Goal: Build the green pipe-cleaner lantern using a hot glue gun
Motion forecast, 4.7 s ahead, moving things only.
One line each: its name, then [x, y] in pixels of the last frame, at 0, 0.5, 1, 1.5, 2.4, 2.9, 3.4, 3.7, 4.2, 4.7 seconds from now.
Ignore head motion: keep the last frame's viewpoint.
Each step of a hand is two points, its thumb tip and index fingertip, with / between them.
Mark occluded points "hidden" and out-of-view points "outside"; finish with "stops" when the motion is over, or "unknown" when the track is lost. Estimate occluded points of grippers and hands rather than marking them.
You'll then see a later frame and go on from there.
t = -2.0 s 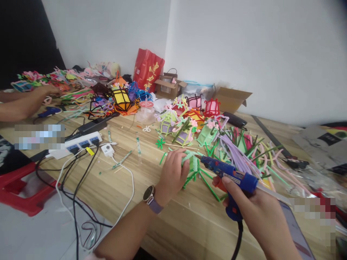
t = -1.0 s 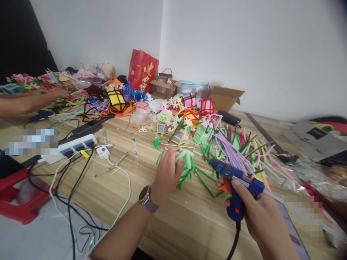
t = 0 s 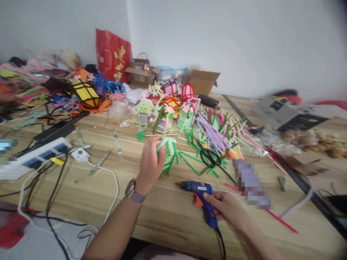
left hand: [162, 148]/[163, 143] [163, 148]/[163, 144] [163, 147]/[165, 145] [163, 147]/[165, 147] [163, 146]/[165, 148] [172, 142]/[172, 144] [171, 144]/[172, 145] [170, 144]/[172, 147] [183, 160]/[172, 136] [181, 161]/[170, 137]
right hand: [198, 196]/[207, 207] [174, 145]/[178, 143] [168, 148]/[171, 146] [167, 149]/[170, 146] [169, 144]/[166, 139] [176, 144]/[173, 137] [176, 148]/[173, 143] stops

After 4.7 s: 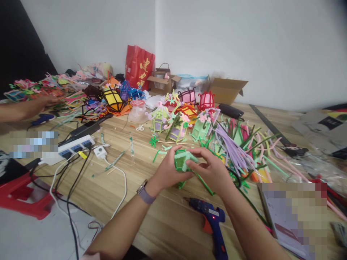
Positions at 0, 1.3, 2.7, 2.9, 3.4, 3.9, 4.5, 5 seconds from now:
green pipe-cleaner lantern: [183, 162] [182, 170] [192, 167] [193, 167] [192, 166] [192, 168] stops
left hand: [193, 175]/[183, 146] [182, 154]/[183, 160] [197, 150]/[194, 150] [199, 149]/[198, 150] [196, 148]/[195, 148] [196, 149]/[196, 150] [203, 157]/[197, 158] [194, 156]/[193, 158]
right hand: [187, 160]/[185, 154] [189, 160]/[186, 154] [197, 156]/[196, 150] [201, 154]/[198, 150] [199, 155]/[198, 147] [199, 157]/[199, 149] [199, 156]/[199, 149] [204, 154]/[198, 152]

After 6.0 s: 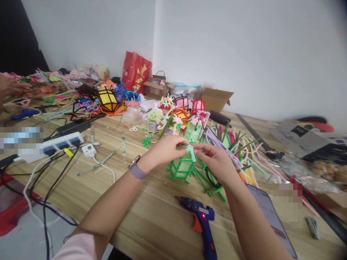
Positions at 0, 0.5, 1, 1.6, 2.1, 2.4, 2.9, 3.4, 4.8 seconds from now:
green pipe-cleaner lantern: [183, 165] [182, 165] [176, 167] [175, 168] [176, 168] [175, 168] [173, 167] [173, 166] [174, 159]
left hand: [186, 151]/[189, 148] [185, 151]/[188, 149] [178, 149]/[185, 149] [178, 151]/[179, 144] [178, 151]/[179, 146] [178, 152]/[179, 146] [176, 151]/[178, 148] [174, 166]/[178, 149] [172, 164]/[178, 144]
right hand: [193, 151]/[188, 150] [193, 150]/[190, 149] [184, 156]/[185, 152] [184, 156]/[181, 147] [184, 157]/[181, 149] [184, 157]/[181, 150] [181, 159]/[179, 149] [181, 159]/[178, 149] [180, 162]/[180, 143]

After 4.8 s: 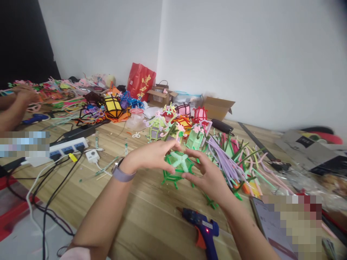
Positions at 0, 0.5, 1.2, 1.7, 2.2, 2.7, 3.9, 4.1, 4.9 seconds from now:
left hand: [174, 173]/[181, 153] [172, 171]/[178, 156] [184, 163]/[180, 165] [185, 163]/[179, 166] [183, 157]/[178, 159] [181, 153]/[180, 154] [162, 154]/[161, 152] [165, 143]/[169, 139] [175, 164]/[182, 149]
right hand: [182, 171]/[183, 152] [187, 164]/[182, 160] [189, 161]/[189, 164] [189, 161]/[189, 164] [200, 158]/[195, 155] [221, 162]/[218, 166] [210, 168]/[208, 171] [208, 168]/[208, 173] [181, 163]/[185, 167]

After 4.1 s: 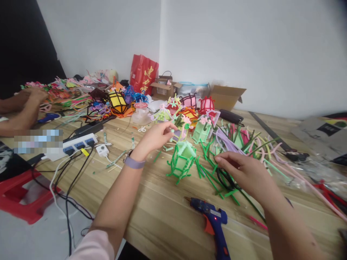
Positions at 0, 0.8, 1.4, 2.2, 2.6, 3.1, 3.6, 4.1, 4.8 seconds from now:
blue hot glue gun: [213, 216] [213, 216] [213, 216] [213, 216] [213, 216] [214, 218] [238, 214] [232, 170] [231, 168]
left hand: [171, 136]/[175, 132] [182, 157]/[189, 141] [186, 158]/[192, 143] [188, 150]/[191, 143] [187, 149]/[191, 147] [184, 151]/[191, 154] [173, 128]/[180, 127] [182, 165]/[182, 144] unknown
right hand: [216, 159]/[216, 165] [188, 155]/[193, 159] [187, 154]/[190, 161] [187, 154]/[194, 164] [200, 151]/[205, 161] [213, 227]/[221, 241] [230, 222]/[229, 221] [221, 174]/[218, 179] [219, 167]/[219, 177]

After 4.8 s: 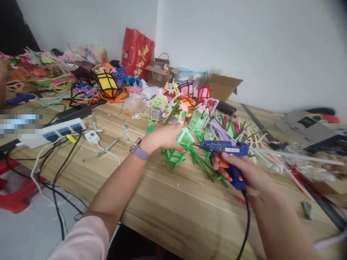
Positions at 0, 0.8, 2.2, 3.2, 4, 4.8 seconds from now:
right hand: [218, 152]/[216, 163] [217, 156]/[212, 166] [218, 153]/[214, 166] [216, 153]/[217, 166] [215, 154]/[222, 172] [215, 154]/[225, 175]

